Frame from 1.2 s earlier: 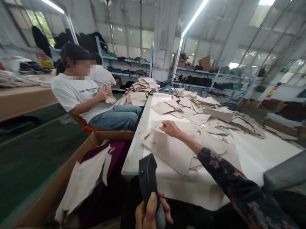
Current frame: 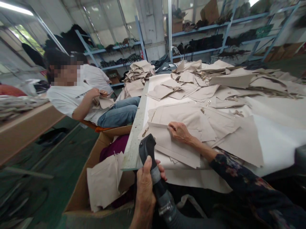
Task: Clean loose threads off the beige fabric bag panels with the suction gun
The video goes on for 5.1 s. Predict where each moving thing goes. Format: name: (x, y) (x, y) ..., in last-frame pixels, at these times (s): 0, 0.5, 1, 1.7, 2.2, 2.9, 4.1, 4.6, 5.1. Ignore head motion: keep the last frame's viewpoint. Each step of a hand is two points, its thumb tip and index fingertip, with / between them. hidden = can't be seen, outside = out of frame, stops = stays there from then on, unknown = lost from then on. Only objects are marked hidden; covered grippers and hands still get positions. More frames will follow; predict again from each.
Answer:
black suction gun with hose: (150, 159) (157, 157) (144, 167) (158, 163) (147, 161) (150, 153) (159, 133) (158, 131) (142, 140)
beige fabric bag panel: (172, 144) (175, 144) (179, 123) (178, 122) (177, 124) (178, 124) (180, 139) (182, 140) (175, 139)
left hand: (150, 155)/(157, 162) (160, 152)/(165, 160) (147, 169)/(156, 175) (160, 158)/(166, 166) (151, 156)/(157, 162) (152, 148)/(156, 155) (162, 132)/(167, 140) (161, 129)/(165, 137) (145, 137)/(152, 143)
right hand: (169, 128)/(169, 130) (167, 133)/(169, 130) (170, 117)/(167, 118) (166, 150)/(165, 150) (167, 150)/(166, 151) (167, 150)/(166, 151) (169, 119)/(171, 121) (168, 122)/(171, 123) (167, 115)/(163, 113)

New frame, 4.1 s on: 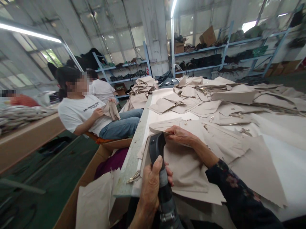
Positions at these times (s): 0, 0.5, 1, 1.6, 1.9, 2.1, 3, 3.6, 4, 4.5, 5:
black suction gun with hose: (158, 156) (156, 153) (138, 163) (140, 183) (134, 175) (140, 179) (134, 185) (144, 192) (176, 190) (177, 192) (164, 183)
beige fabric bag panel: (181, 162) (182, 164) (175, 160) (175, 170) (174, 170) (175, 171) (173, 171) (172, 163) (169, 164) (167, 168) (170, 165)
left hand: (161, 155)/(166, 164) (159, 152)/(164, 160) (141, 161)/(149, 168) (143, 181)/(151, 187) (137, 170)/(144, 178) (141, 173)/(149, 181) (138, 180)/(144, 186) (150, 195)/(157, 199) (184, 193)/(189, 201) (189, 200)/(193, 207) (170, 188)/(179, 194)
right hand: (169, 138)/(172, 140) (169, 141)/(172, 142) (167, 133)/(164, 130) (159, 161)/(150, 153) (158, 161)/(150, 152) (158, 161)/(149, 153) (159, 162)/(151, 152) (197, 148)/(200, 140) (194, 156)/(199, 147) (194, 164)/(190, 154) (194, 151)/(193, 154)

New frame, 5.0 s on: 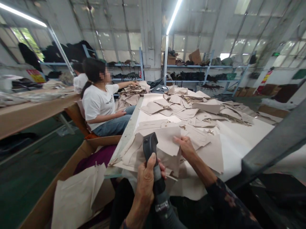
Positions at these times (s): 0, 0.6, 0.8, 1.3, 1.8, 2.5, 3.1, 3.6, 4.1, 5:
black suction gun with hose: (152, 153) (120, 171) (118, 176) (137, 154) (126, 147) (135, 139) (154, 131) (150, 128) (149, 129) (139, 143)
beige fabric bag panel: (155, 148) (161, 129) (159, 141) (163, 142) (162, 143) (164, 137) (168, 143) (169, 141) (170, 144) (167, 154)
left hand: (156, 153)/(160, 161) (125, 172)/(132, 178) (122, 173)/(129, 180) (138, 148)/(143, 156) (129, 142)/(133, 149) (137, 135)/(140, 141) (157, 129)/(159, 136) (152, 125)/(155, 132) (148, 128)/(154, 132) (140, 141)/(146, 147)
right hand: (173, 137)/(172, 141) (155, 145)/(150, 143) (156, 168)/(153, 165) (165, 171)/(164, 174) (167, 171)/(165, 174) (164, 155)/(168, 155) (165, 127)/(163, 128) (168, 128)/(163, 127) (167, 131)/(159, 125) (154, 148)/(152, 148)

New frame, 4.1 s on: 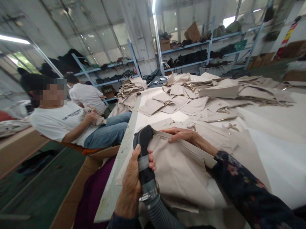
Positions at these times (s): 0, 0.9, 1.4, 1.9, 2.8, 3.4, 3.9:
black suction gun with hose: (143, 146) (127, 178) (137, 171) outside (127, 216) (118, 198) (119, 204)
beige fabric bag panel: (177, 164) (177, 167) (173, 169) (171, 164) (167, 156) (167, 156) (171, 142)
left hand: (141, 144)/(150, 149) (128, 174)/(138, 181) (141, 166)/(147, 173) outside (129, 212)/(141, 219) (122, 197)/(135, 201) (120, 202)/(134, 204)
right hand: (170, 143)/(157, 135) (156, 168)/(154, 166) (162, 169)/(159, 164) unknown

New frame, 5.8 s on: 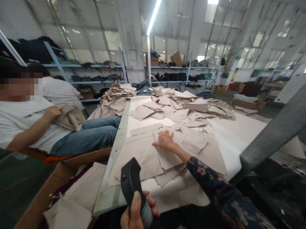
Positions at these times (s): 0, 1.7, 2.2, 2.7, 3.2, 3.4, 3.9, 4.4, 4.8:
black suction gun with hose: (133, 185) (156, 144) (160, 148) (147, 156) (128, 183) (124, 180) (105, 189) (120, 190) (111, 189)
beige fabric bag panel: (153, 153) hidden (162, 166) (164, 166) (158, 172) (157, 171) (155, 174) stops
left hand: (139, 187)/(147, 194) (159, 141)/(161, 149) (164, 146)/(166, 154) (150, 150)/(155, 158) (132, 174)/(139, 181) (127, 172)/(135, 180) (110, 180)/(118, 186) (124, 183)/(131, 190) (114, 182)/(123, 188)

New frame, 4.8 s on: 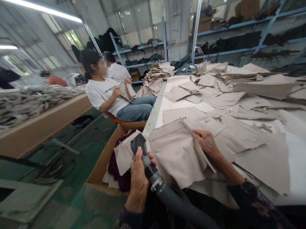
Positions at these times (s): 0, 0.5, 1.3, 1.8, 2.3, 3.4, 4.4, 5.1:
black suction gun with hose: (140, 149) (149, 156) (140, 144) (146, 151) (167, 145) (174, 141) (179, 146) (154, 153)
beige fabric bag panel: (177, 153) (179, 153) (176, 151) (174, 153) (173, 155) (171, 157) (166, 155) (188, 147)
left hand: (143, 146)/(148, 153) (151, 152)/(157, 159) (143, 138)/(147, 143) (148, 149)/(154, 156) (170, 144)/(174, 152) (178, 138)/(180, 147) (185, 144)/(186, 151) (159, 155)/(166, 160)
right hand: (193, 134)/(187, 134) (193, 134)/(188, 135) (193, 133)/(188, 134) (193, 135)/(187, 135) (177, 147)/(177, 139) (181, 140)/(183, 134) (187, 141)/(186, 139) (199, 113)/(200, 115)

